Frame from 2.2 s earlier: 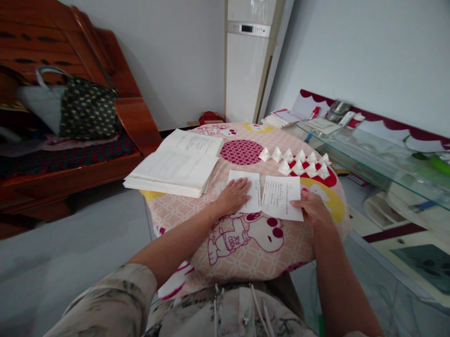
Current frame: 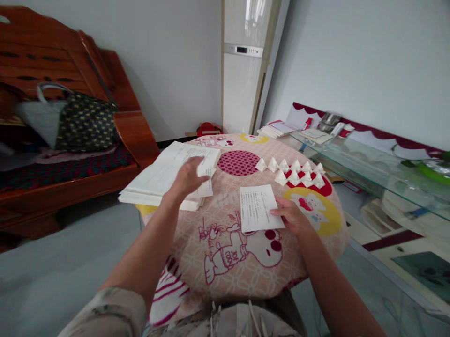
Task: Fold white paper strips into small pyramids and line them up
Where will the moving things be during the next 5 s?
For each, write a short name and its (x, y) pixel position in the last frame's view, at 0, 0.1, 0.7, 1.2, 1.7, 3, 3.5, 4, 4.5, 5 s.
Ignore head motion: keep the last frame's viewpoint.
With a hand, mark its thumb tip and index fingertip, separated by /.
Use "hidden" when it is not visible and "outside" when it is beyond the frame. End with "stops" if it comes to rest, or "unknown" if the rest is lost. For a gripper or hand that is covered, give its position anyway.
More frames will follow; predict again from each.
white printed paper slip: (260, 208) (258, 207) (252, 198) (256, 202) (252, 203) (251, 201) (251, 201) (251, 201) stops
left hand: (209, 179)/(207, 162) (232, 206)/(239, 179) (242, 210)/(242, 213) (243, 208)/(234, 211) (237, 198)/(235, 204) (236, 197)/(236, 204) (236, 197)/(236, 204) (236, 196)/(236, 202) (236, 195)/(244, 194) (244, 203)/(253, 205)
right hand: (270, 213)/(265, 199) (267, 211)/(262, 198) (264, 204)/(260, 192) (266, 210)/(265, 211) (265, 200)/(268, 207) (267, 197)/(269, 202) stops

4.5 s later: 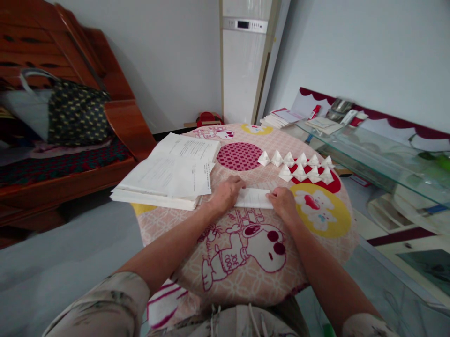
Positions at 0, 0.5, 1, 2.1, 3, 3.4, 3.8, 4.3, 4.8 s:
left hand: (237, 192)/(244, 190) (245, 201)/(254, 203) (237, 209)/(255, 214) (237, 208)/(254, 213) unknown
right hand: (269, 194)/(271, 198) (269, 194)/(271, 198) (269, 194)/(272, 199) (264, 211)/(261, 212) (257, 208)/(255, 207) (257, 207)/(255, 207) (258, 210)/(256, 207) (271, 192)/(270, 187) (263, 199)/(260, 189)

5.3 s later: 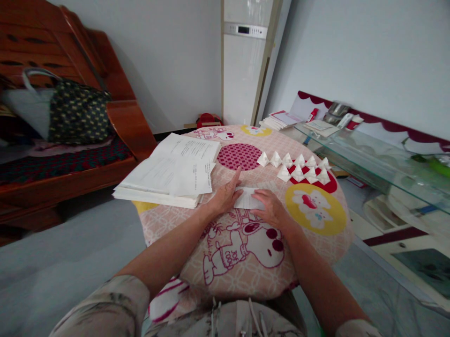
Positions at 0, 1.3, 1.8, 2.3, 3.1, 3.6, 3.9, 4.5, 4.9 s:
white printed paper slip: (250, 198) (246, 220) (241, 213) (242, 213) (252, 202) (244, 198) (247, 194) (253, 198) (253, 196)
left hand: (240, 191)/(239, 168) (247, 203)/(248, 204) (241, 198)/(239, 200) (242, 198)/(240, 200) (241, 187)/(240, 188) (236, 183)/(236, 173) (242, 182)/(242, 165) (247, 209)/(251, 212) (249, 205)/(253, 207)
right hand: (250, 211)/(249, 197) (253, 206)/(256, 212) (264, 204)/(266, 210) (260, 204)/(259, 209) (262, 196)/(262, 199) (257, 205)/(259, 211) (255, 205)/(257, 210) (267, 201)/(265, 204) (267, 212)/(262, 212)

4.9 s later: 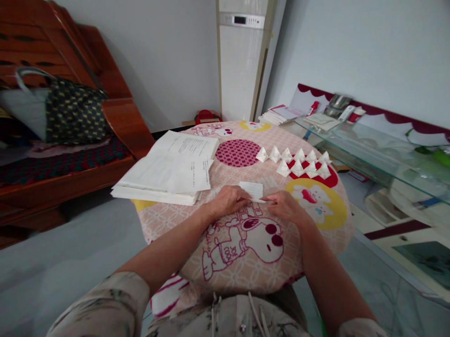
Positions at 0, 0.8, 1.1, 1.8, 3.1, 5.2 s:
left hand: (248, 201)/(252, 203) (241, 189)/(243, 180) (241, 187)/(241, 179) (239, 186)/(240, 179) (239, 186)/(240, 180) (255, 204)/(259, 189)
right hand: (267, 207)/(261, 207) (262, 194)/(265, 203) stops

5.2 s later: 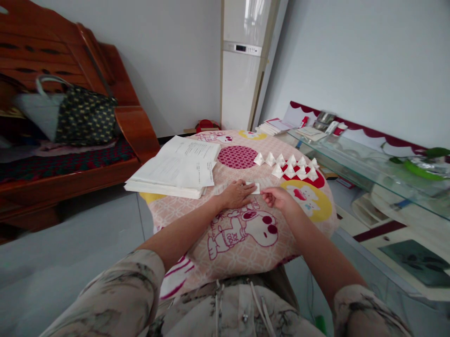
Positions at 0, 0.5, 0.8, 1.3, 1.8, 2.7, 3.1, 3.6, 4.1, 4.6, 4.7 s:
white printed paper slip: (252, 188) (253, 188) (252, 188) (253, 188) (253, 189) (248, 188) (248, 187) (249, 187) (250, 188) (248, 178) (248, 179)
left hand: (253, 201)/(256, 189) (253, 201)/(256, 189) (253, 201)/(256, 189) (253, 200)/(256, 189) (253, 201)/(256, 189) (239, 197)/(235, 201) (243, 186)/(240, 175) (246, 190)/(242, 174) (248, 189)/(246, 181) (245, 177)/(244, 173) (247, 176)/(247, 174)

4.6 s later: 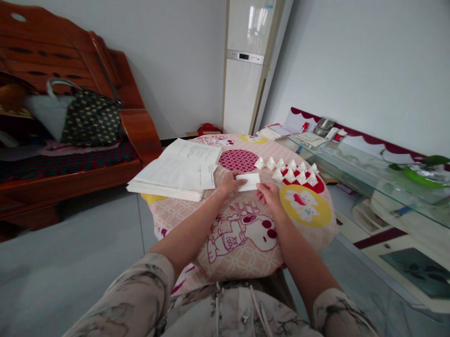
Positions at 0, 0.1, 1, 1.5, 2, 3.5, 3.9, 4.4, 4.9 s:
white printed paper slip: (248, 182) (249, 182) (252, 180) (250, 179) (254, 177) (257, 181) (253, 190) stops
left hand: (245, 181)/(245, 177) (247, 179)/(247, 178) (251, 191)/(250, 190) (248, 190)/(248, 188) (242, 181)/(240, 183) (247, 192)/(254, 188) (237, 196)/(244, 200) (236, 200)/(242, 203) (243, 195)/(244, 197)
right hand: (257, 185)/(258, 190) (254, 186)/(256, 192) (255, 190)/(256, 192) (256, 186)/(259, 190) (258, 185)/(260, 189) (257, 188)/(258, 190) (259, 192)/(259, 180) (260, 199)/(255, 194) unknown

